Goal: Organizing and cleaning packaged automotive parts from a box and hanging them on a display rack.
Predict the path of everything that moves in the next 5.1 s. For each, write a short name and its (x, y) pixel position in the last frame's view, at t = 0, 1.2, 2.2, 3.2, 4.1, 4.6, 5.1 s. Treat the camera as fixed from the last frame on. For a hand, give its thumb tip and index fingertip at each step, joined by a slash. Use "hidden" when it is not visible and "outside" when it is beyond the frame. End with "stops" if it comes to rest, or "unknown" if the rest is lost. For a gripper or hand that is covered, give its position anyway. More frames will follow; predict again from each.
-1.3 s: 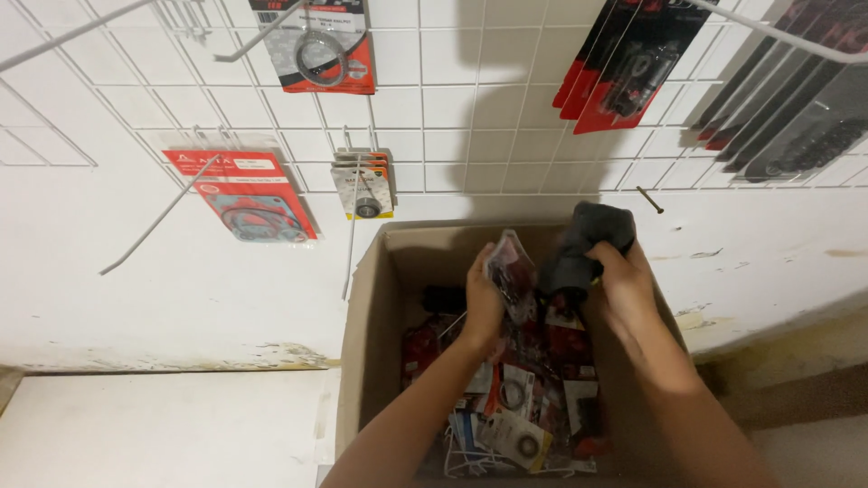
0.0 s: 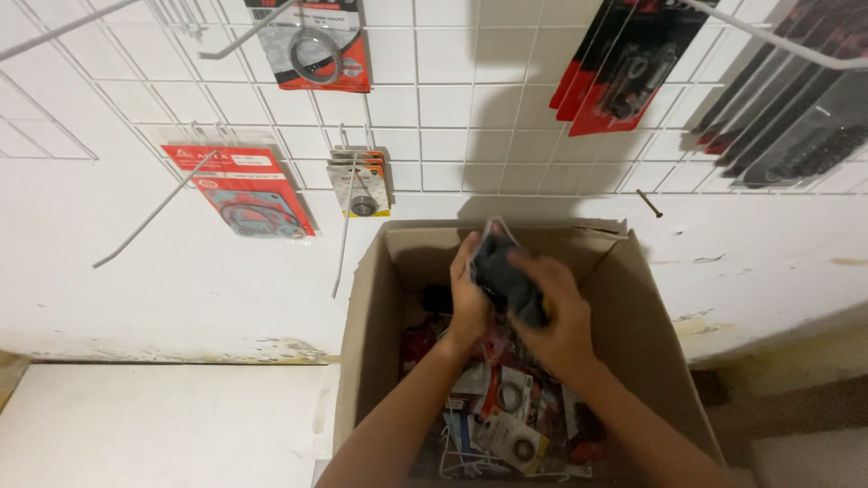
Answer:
dark gray cleaning cloth: (509, 278) (494, 278) (525, 256) (513, 283) (538, 258) (505, 289) (510, 305)
red and clear plastic parts packet: (494, 260) (516, 255) (497, 283) (483, 257) (505, 288) (528, 255) (506, 257)
left hand: (467, 244)/(485, 239) (492, 241)/(510, 235) (489, 234)/(510, 230) (491, 229)/(513, 222) (512, 240)/(530, 240) (516, 232)/(536, 232) (518, 234)/(533, 232)
right hand: (513, 310)/(516, 258) (489, 319)/(483, 301) (530, 289)/(521, 241) (516, 321)/(493, 293) (539, 282)/(531, 243) (500, 324)/(490, 293) (509, 329)/(499, 305)

